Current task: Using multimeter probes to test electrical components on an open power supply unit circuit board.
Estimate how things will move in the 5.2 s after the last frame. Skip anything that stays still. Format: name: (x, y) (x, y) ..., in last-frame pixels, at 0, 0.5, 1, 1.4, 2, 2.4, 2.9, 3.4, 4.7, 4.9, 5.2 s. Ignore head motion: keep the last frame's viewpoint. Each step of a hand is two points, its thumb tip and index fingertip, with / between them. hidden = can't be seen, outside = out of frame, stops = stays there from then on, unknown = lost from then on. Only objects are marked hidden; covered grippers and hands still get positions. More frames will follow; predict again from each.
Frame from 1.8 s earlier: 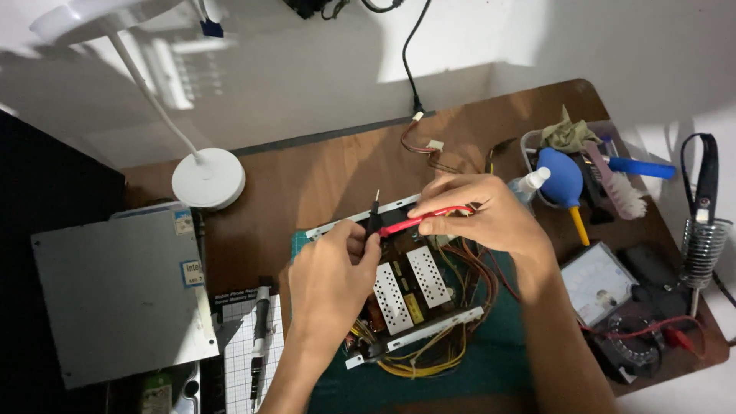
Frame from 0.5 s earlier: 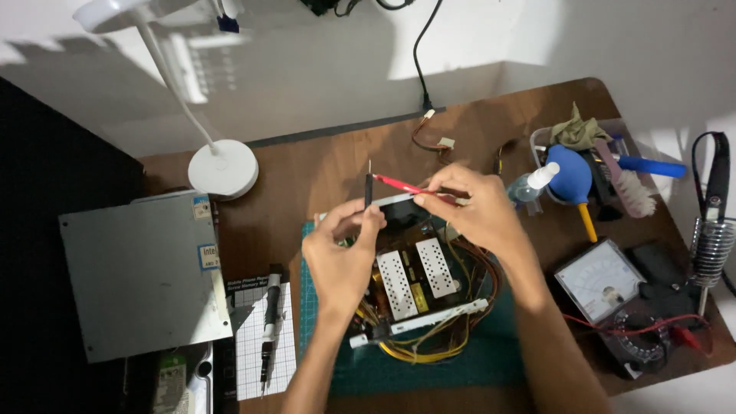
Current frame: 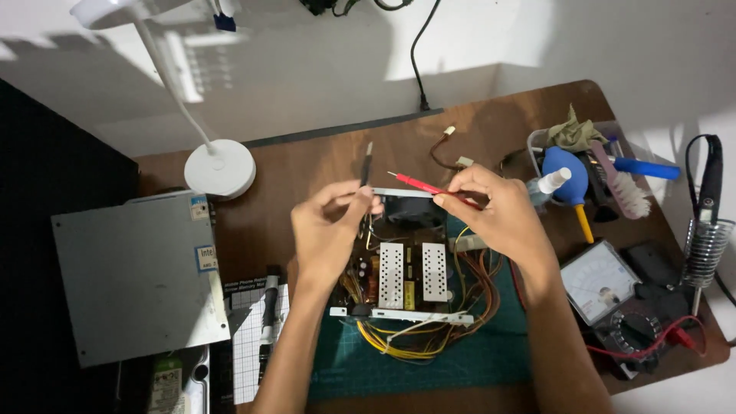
red multimeter probe: (425, 186) (414, 181) (426, 180) (407, 157) (384, 171) (413, 168) (419, 146) (437, 143) (452, 132) (448, 131) (419, 151)
black multimeter probe: (365, 175) (350, 179) (366, 153) (337, 167) (298, 181) (304, 142) (280, 184) (320, 135) (305, 144) (342, 149) (281, 178)
left hand: (373, 193)/(370, 184) (357, 193)/(356, 189) (369, 169)/(366, 165) (345, 185)/(345, 186) (308, 197)/(311, 194) (311, 157)/(314, 156) (287, 201)/(289, 197) (325, 150)/(329, 150) (307, 155)/(309, 157) (343, 174)/(348, 174) (280, 180)/(281, 190)
right hand: (440, 201)/(449, 191) (428, 192)/(437, 188) (442, 191)/(452, 192) (423, 173)/(431, 174) (402, 179)/(406, 189) (437, 182)/(437, 197) (431, 162)/(428, 175) (439, 162)/(427, 177) (457, 156)/(460, 161) (455, 154)/(459, 156) (433, 168)/(441, 166)

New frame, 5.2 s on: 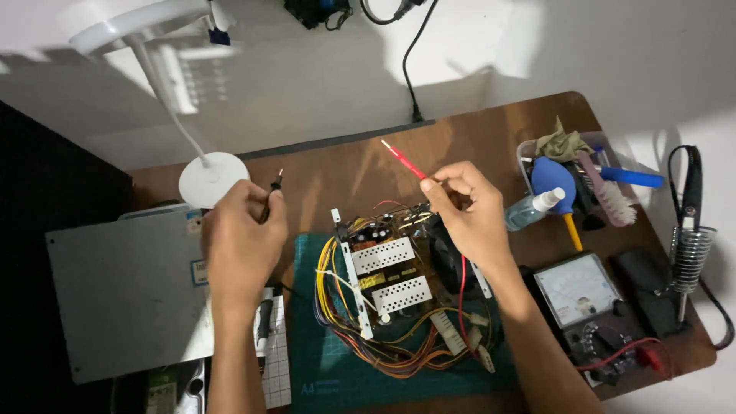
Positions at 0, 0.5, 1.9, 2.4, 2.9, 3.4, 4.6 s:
red multimeter probe: (409, 166) (409, 191) (394, 214) (399, 214) (398, 214) (392, 214) (389, 203)
black multimeter probe: (274, 193) (334, 230) (348, 229) (350, 229) stops
left hand: (273, 195)/(274, 205) (350, 231)/(355, 240) (347, 236)/(334, 249) (345, 233)/(332, 249) (347, 234)/(334, 250) (346, 231)/(329, 243) (348, 234)/(343, 243)
right hand: (424, 182)/(431, 180) (415, 200)/(407, 185) (397, 204)/(408, 199) (405, 201)/(417, 201) (404, 200)/(412, 197) (403, 206)/(402, 201) (390, 209)/(382, 205)

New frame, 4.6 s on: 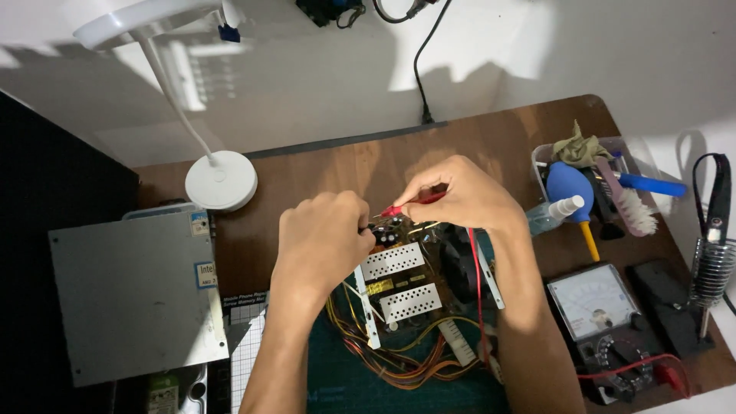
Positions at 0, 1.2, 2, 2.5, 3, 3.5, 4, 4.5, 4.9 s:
red multimeter probe: (403, 207) (421, 198) (439, 218) (442, 222) (435, 203) (407, 209) (402, 217) (403, 207) (401, 217)
black multimeter probe: (365, 229) (383, 227) (410, 229) (409, 230) (380, 219) stops
left hand: (359, 238)/(354, 248) (382, 232)/(379, 248) (405, 229)/(391, 249) (401, 233)/(391, 250) (382, 228)/(373, 241) (364, 233)/(360, 252) (359, 230)/(358, 247) (369, 231)/(364, 238) (367, 231)/(363, 238)
right hand: (403, 214)/(395, 209) (427, 209)/(421, 203) (440, 220)/(453, 224) (444, 223)/(458, 229) (439, 208)/(444, 214) (412, 216)/(412, 217) (410, 218)/(411, 222) (409, 213)/(414, 215) (406, 218)/(413, 222)

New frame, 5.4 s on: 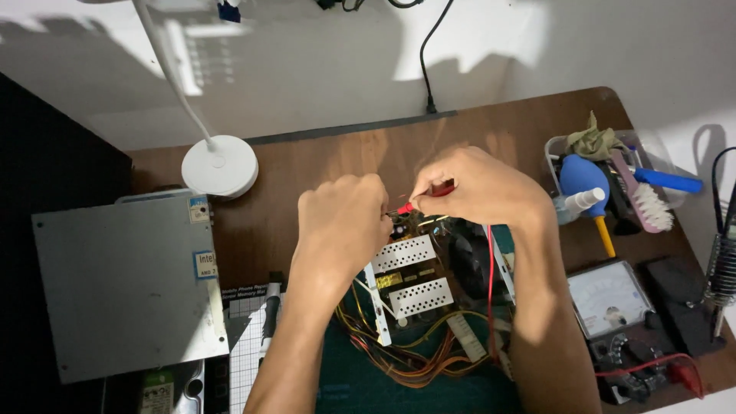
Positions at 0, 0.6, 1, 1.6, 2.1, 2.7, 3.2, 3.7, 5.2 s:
left hand: (371, 218)/(369, 224) (388, 228)/(381, 225) (384, 227)/(378, 224) (378, 224)/(376, 225) (379, 224)/(376, 235) (376, 223)/(376, 232) (377, 223)/(376, 227) (376, 225)/(374, 231) (391, 222)/(383, 217)

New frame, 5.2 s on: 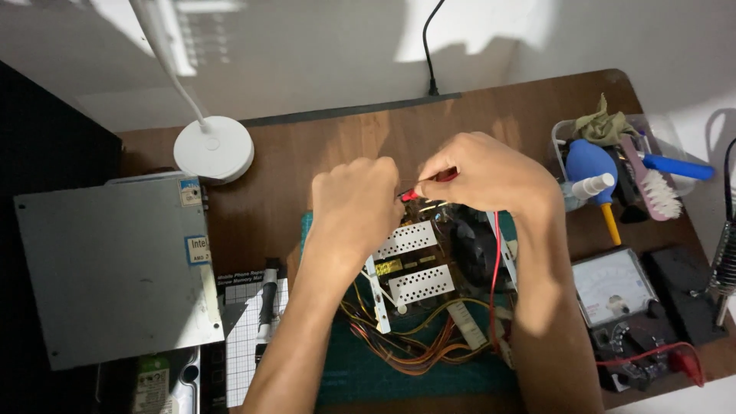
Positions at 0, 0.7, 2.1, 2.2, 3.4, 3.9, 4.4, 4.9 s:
right hand: (424, 191)/(422, 196) (422, 183)/(424, 186) (431, 192)/(428, 203) (431, 191)/(430, 203) (430, 194)/(424, 204) (427, 189)/(439, 205) (429, 191)/(427, 203) (429, 194)/(434, 206)

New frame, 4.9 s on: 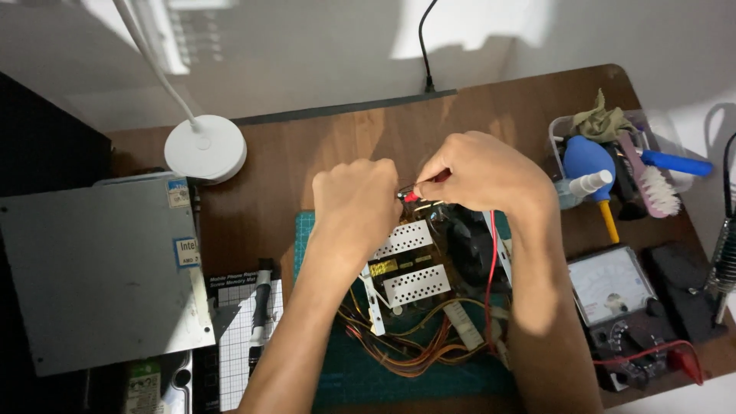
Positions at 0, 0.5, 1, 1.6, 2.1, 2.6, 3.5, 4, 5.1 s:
red multimeter probe: (414, 195) (402, 180) (398, 185) (398, 191) (396, 189) (398, 191) (398, 182) (400, 185) (403, 179)
left hand: (388, 208)/(382, 205) (369, 205)/(357, 200) (364, 206)/(356, 204) (369, 205)/(361, 204) (355, 204)/(349, 215) (353, 216)/(350, 212) (365, 207)/(356, 207) (369, 208)/(362, 205) (371, 207)/(367, 212)
right hand: (424, 192)/(428, 205) (412, 182)/(401, 180) (402, 190)/(397, 186) (411, 191)/(398, 191) (411, 186)/(399, 186) (412, 191)/(402, 189) (417, 176)/(401, 177) (418, 182)/(403, 183) (415, 179)/(406, 178)

